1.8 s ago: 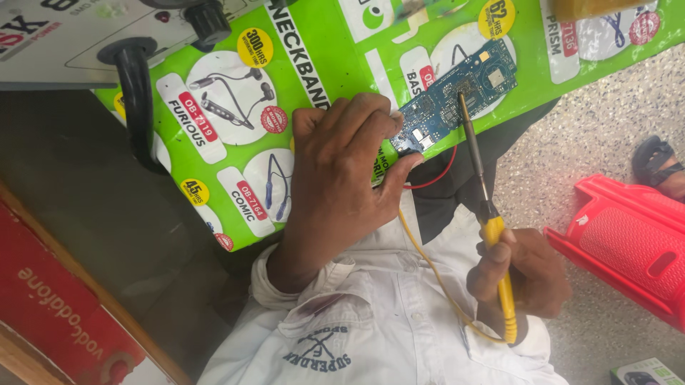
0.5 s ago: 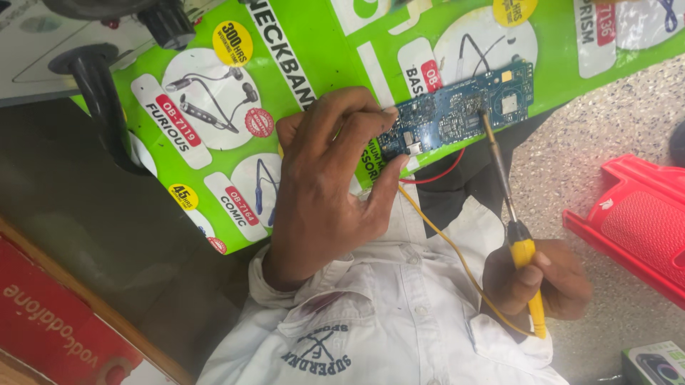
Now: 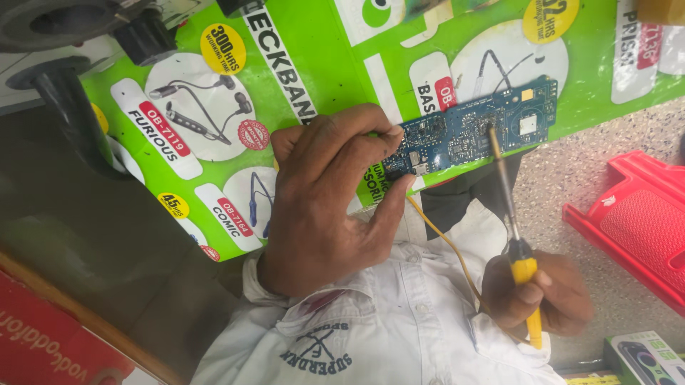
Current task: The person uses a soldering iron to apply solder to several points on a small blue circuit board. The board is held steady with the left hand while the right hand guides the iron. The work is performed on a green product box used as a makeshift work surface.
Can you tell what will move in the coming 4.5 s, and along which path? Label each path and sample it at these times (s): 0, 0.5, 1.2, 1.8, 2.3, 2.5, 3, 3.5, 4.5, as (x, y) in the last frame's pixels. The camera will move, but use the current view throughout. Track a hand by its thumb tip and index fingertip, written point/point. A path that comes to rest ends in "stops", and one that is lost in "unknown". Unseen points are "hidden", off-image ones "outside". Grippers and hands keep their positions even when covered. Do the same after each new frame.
yellow-handled soldering iron: (521, 259) (512, 268) (521, 265) (529, 263) (523, 267) (518, 267) (552, 272) (545, 270) (671, 309)
right hand: (531, 275)/(548, 276) (525, 285)/(533, 283) (524, 295)/(537, 286) (553, 292)/(560, 288) (550, 267)/(534, 252) (561, 268)/(536, 256) (581, 287)/(531, 285) (564, 286)/(535, 270) (671, 320)/(679, 305)

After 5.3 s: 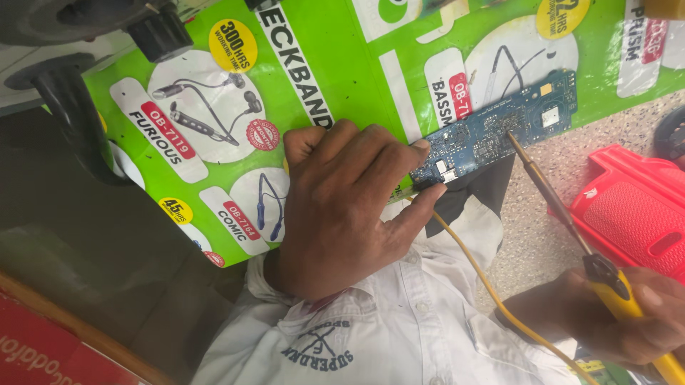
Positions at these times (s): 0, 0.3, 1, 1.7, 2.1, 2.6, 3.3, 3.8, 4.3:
yellow-handled soldering iron: (608, 280) (620, 284) (608, 294) (592, 286) (587, 289) (602, 285) (604, 283) (589, 283) (573, 272)
right hand: (654, 268)/(658, 294) (661, 273)/(674, 301) (668, 343)/(642, 305) (649, 322)/(618, 300) (669, 337)/(638, 312) (673, 329)/(631, 300) (657, 294)/(643, 308) (669, 316)/(628, 306) (639, 298)/(619, 292)

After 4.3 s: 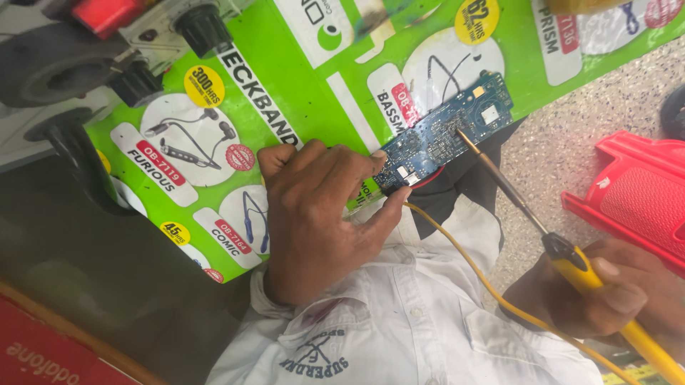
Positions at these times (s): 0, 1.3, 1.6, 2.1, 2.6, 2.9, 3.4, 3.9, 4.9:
small blue circuit board: (443, 135) (442, 139) (443, 139) (444, 140) (446, 151) (424, 145) (422, 129) (421, 124) (333, 54)
yellow-handled soldering iron: (569, 260) (560, 234) (556, 235) (545, 235) (545, 222) (539, 234) (544, 233) (547, 214) (563, 53)
left hand: (402, 194)/(379, 168) (402, 195)/(381, 170) (403, 195)/(380, 173) (405, 195)/(379, 172) (399, 197)/(377, 171) (381, 197)/(359, 171) (380, 186)/(348, 157) (376, 176)/(350, 147) (314, 129)/(269, 90)
right hand: (637, 278)/(619, 276) (592, 229)/(568, 230) (609, 254)/(611, 241) (602, 258)/(589, 239) (579, 228)/(561, 224) (587, 252)/(564, 239) (590, 247)/(559, 243) (606, 235)/(604, 222) (656, 29)/(652, 20)

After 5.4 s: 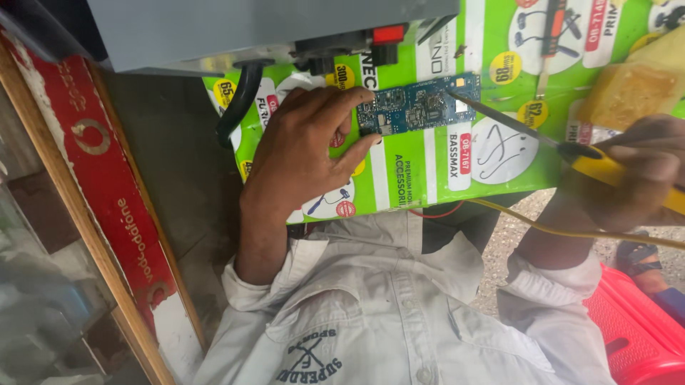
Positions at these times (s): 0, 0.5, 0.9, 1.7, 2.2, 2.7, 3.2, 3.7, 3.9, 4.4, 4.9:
yellow-handled soldering iron: (586, 159) (583, 158) (590, 157) (599, 156) (597, 160) (594, 152) (570, 138) (581, 143) (579, 142) (576, 149) (574, 151)
left hand: (376, 142)/(371, 97) (375, 142)/(370, 98) (372, 142)/(367, 94) (363, 124)/(370, 79) (365, 126)/(372, 77) (378, 129)/(371, 78) (379, 133)/(377, 82) (375, 129)/(371, 91) (376, 129)/(374, 90) (378, 129)/(375, 86) (377, 128)/(376, 85)
right hand: (654, 157)/(618, 151) (645, 150)/(607, 148) (619, 145)/(599, 144) (628, 148)/(613, 152) (626, 145)/(613, 151) (614, 129)/(604, 139) (640, 117)/(629, 130) (660, 123)/(658, 125) (661, 123)/(653, 128) (650, 124)/(648, 133) (637, 133)/(644, 140)

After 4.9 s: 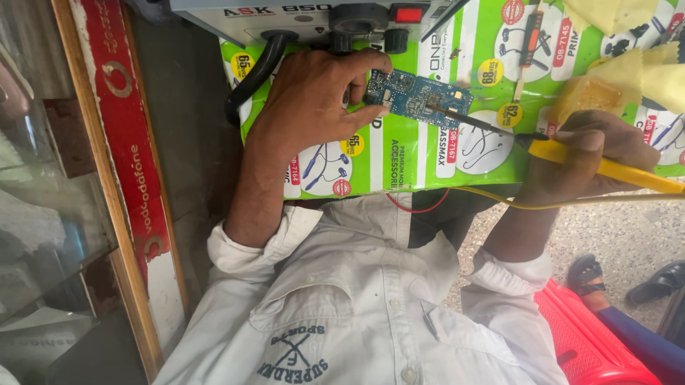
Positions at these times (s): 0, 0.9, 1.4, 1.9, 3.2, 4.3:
yellow-handled soldering iron: (542, 148) (543, 149) (543, 150) (547, 153) (567, 147) (551, 150)
right hand: (591, 132)/(596, 140) (596, 137)/(596, 145) (595, 137)/(590, 143) (593, 139)/(584, 147) (632, 128)/(610, 141) (606, 134)/(588, 141)

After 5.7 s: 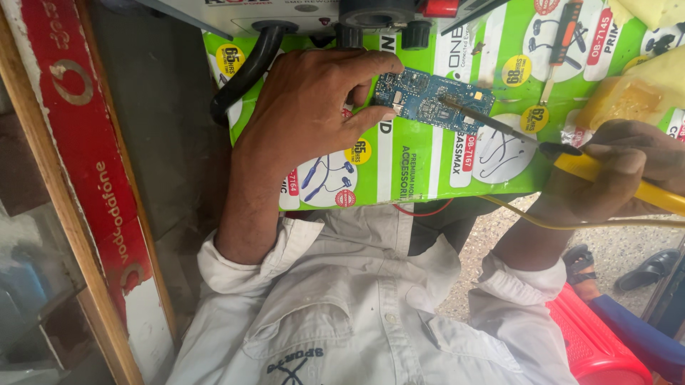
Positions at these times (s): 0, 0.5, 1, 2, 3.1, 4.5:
yellow-handled soldering iron: (570, 159) (534, 187) (505, 209) (487, 203) stops
left hand: (389, 112)/(392, 70) (387, 135)/(376, 88) (387, 150)/(369, 100) stops

